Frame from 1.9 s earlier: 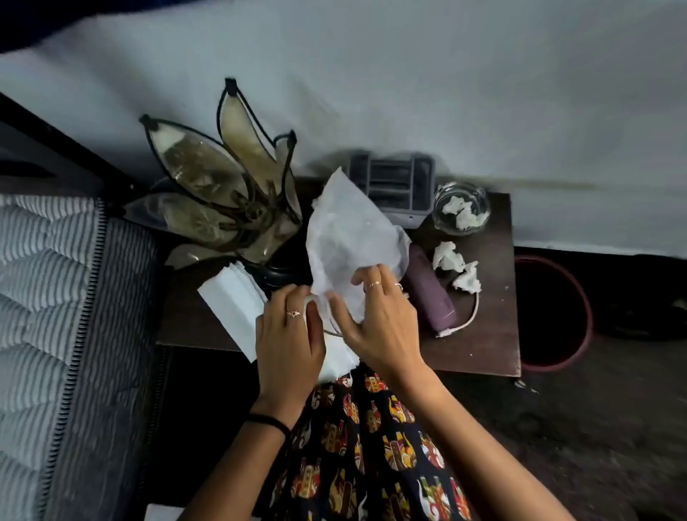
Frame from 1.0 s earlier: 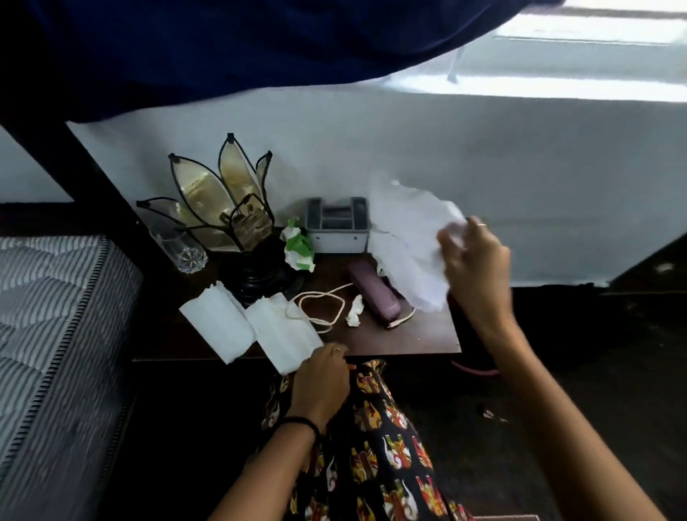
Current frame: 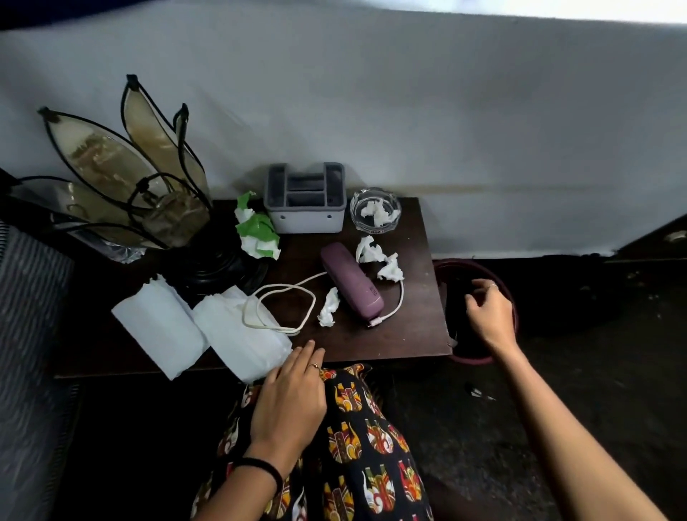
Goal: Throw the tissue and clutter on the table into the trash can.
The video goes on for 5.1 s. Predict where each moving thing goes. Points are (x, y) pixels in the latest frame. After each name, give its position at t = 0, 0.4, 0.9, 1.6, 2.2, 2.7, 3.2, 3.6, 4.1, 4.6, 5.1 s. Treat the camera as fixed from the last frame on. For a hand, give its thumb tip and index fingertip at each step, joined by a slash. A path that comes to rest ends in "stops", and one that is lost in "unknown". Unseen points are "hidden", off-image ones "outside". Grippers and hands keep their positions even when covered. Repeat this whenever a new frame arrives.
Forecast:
crumpled white tissue: (391, 269) (385, 269) (420, 252) (467, 306) hidden hidden hidden hidden hidden hidden hidden
crumpled white tissue: (369, 251) (369, 251) (369, 251) (369, 251) (365, 253) (393, 244) (491, 270) hidden hidden hidden hidden
small white tissue wad: (381, 215) (381, 215) (381, 215) (381, 215) (381, 215) (381, 215) (381, 215) (381, 215) (381, 215) (386, 204) (474, 276)
right hand: (468, 297)/(473, 285) (374, 277)/(393, 250) (419, 253)/(419, 258) (502, 278)/(502, 288) (384, 270)/(353, 239) (402, 253)/(387, 244) (495, 281)/(484, 284) (483, 288)/(485, 289) (393, 229)/(392, 213) (374, 224)/(380, 217) (454, 291)/(460, 277)

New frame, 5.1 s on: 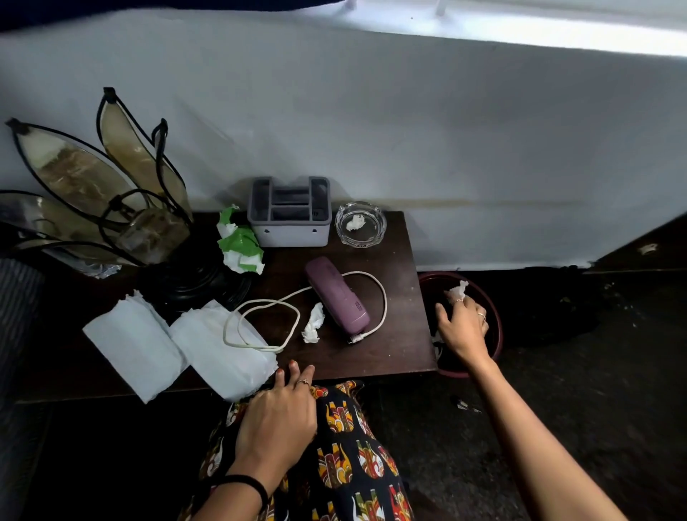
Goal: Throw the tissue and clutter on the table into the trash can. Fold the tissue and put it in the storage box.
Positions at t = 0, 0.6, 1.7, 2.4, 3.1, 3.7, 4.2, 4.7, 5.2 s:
twisted white tissue: (313, 323) (313, 323) (313, 323) (311, 326) (429, 315) hidden hidden hidden hidden
left hand: (309, 391)/(312, 358) (312, 391)/(314, 357) (309, 390)/(314, 358) (304, 392)/(298, 404) (304, 389)/(312, 356) (306, 389)/(311, 357) (286, 451)/(271, 452) (272, 468)/(253, 460) (283, 474)/(247, 449)
right hand: (440, 306)/(446, 292) (359, 238)/(356, 219) (453, 313)/(454, 299) (315, 339)/(304, 327) (422, 318)/(419, 308) (387, 316)/(387, 303) (206, 338)/(196, 325) (198, 367)/(226, 327) (225, 363)/(251, 321)

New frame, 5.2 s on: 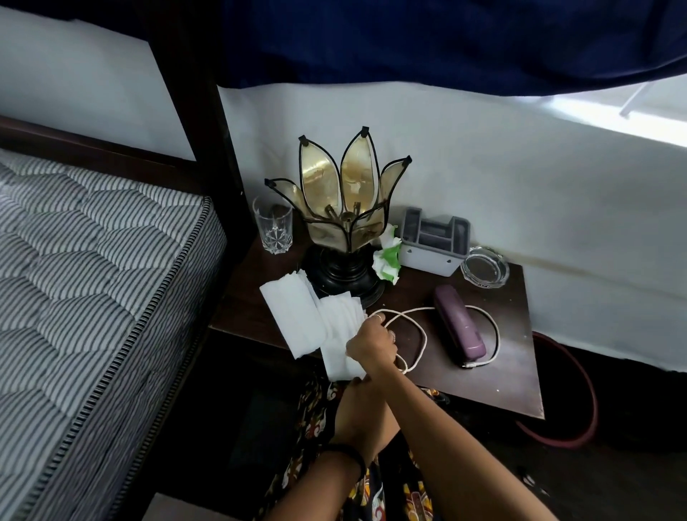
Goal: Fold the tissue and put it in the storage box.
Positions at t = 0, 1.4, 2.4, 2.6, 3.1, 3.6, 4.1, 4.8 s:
flat white paper napkin: (343, 335) (373, 313) (390, 332) (408, 344) (431, 345) (436, 358) (453, 326) (484, 218)
white charging cable: (405, 319) (434, 327) (389, 308) stops
left hand: (404, 453)/(378, 421) (368, 335)/(354, 284) (405, 360)/(393, 319) (373, 333)/(315, 288) (394, 358)/(391, 332) (391, 328)/(395, 354) (425, 340)/(415, 320) (372, 361)/(378, 346)
right hand: (357, 348)/(380, 320) (441, 294)/(431, 292) (423, 375)/(419, 359) (457, 380)/(456, 367) (478, 370)/(476, 342) (507, 346)/(485, 359) (456, 326)/(454, 319) (484, 226)/(485, 222)

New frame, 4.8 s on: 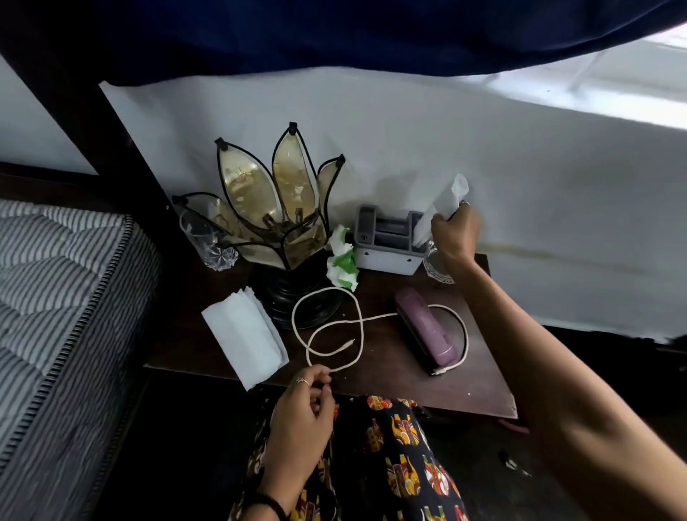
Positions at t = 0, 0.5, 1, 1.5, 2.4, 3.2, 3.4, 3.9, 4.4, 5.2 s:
crumpled green and white paper: (342, 260) (342, 260) (329, 259) (339, 256) (546, 339) hidden hidden hidden hidden hidden
flat white paper napkin: (441, 211) (420, 212) (424, 217) stops
flat white paper napkin: (245, 337) (245, 337) (245, 337) (245, 337) (245, 337) (245, 337) (245, 337) (245, 337) (238, 329) (283, 339)
left hand: (329, 386)/(334, 368) (342, 386)/(345, 368) (344, 387)/(347, 372) (346, 388)/(348, 371) (355, 390)/(358, 376) (357, 390)/(362, 376) (345, 386)/(352, 373) (290, 378)/(292, 369) (244, 383)/(242, 380) (234, 374)/(241, 373)
right hand: (441, 220)/(442, 215) (403, 225)/(429, 204) (327, 271)/(333, 239) (345, 257)/(342, 248) (562, 350)/(555, 347) (527, 324)/(518, 327) (445, 324)/(441, 313) (271, 343)/(267, 325) (252, 356)/(279, 317) (297, 365)/(303, 342)

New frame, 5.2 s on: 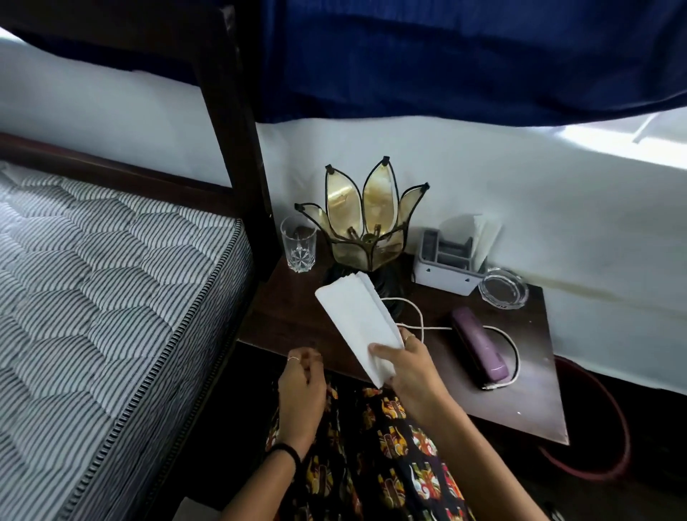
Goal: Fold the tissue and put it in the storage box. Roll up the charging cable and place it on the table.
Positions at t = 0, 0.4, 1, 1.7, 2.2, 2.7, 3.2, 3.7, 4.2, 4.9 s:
flat white paper napkin: (361, 325) (395, 360) (433, 393) (465, 373) (464, 280) (451, 241) (442, 227) (430, 242) (433, 237) (433, 237)
left hand: (318, 350)/(322, 351) (379, 330)/(402, 344) (455, 370)/(430, 372) (470, 364)/(455, 357) (356, 361)/(358, 361) (320, 368)/(327, 362) (319, 367)/(328, 362) (318, 368)/(326, 362) (317, 369)/(327, 362) (318, 380)/(326, 374)
right hand: (369, 350)/(374, 333) (422, 391)/(400, 349) (465, 439)/(431, 395) (496, 390)/(496, 375) (491, 283)/(488, 269) (473, 246)/(466, 232) (470, 220)/(455, 208) (441, 230)/(435, 211) (435, 253)/(436, 224) (419, 360)/(415, 346)

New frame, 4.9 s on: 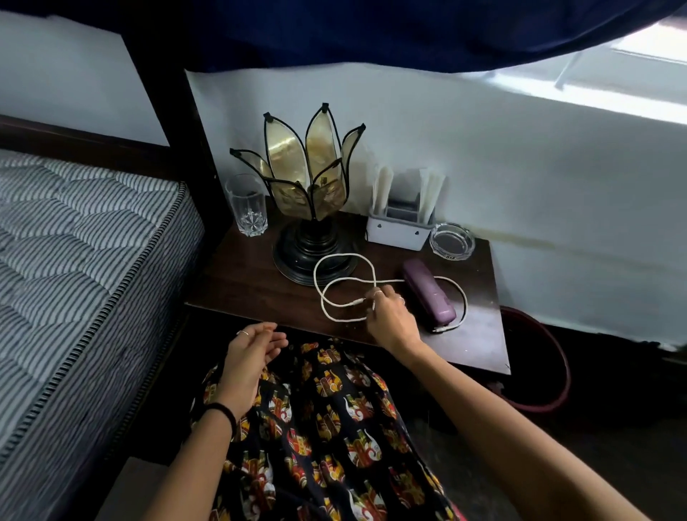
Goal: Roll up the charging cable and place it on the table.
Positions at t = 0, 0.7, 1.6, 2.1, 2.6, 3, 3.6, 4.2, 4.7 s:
purple glasses case: (428, 291) (425, 261) (401, 253) (404, 254) (404, 254) (404, 254) (404, 254) (404, 254) hidden
white charging cable: (361, 284) (361, 284) (361, 284) (366, 276) (372, 301) (424, 337) (418, 386) (480, 417) (538, 374)
left hand: (269, 332)/(278, 327) (275, 329)/(283, 323) (273, 329)/(282, 322) (275, 330)/(282, 325) (326, 299)/(333, 299) (370, 294)/(376, 304) (375, 236)/(405, 247) (425, 256)/(425, 211) (449, 293)/(468, 303)
right hand: (371, 308)/(368, 296) (424, 275)/(437, 269) (425, 269)/(426, 260) (346, 311)/(344, 295) (358, 318)/(354, 321) (358, 327)/(353, 319) (368, 339)/(360, 341) (406, 374)/(409, 384) (458, 317)/(449, 311)

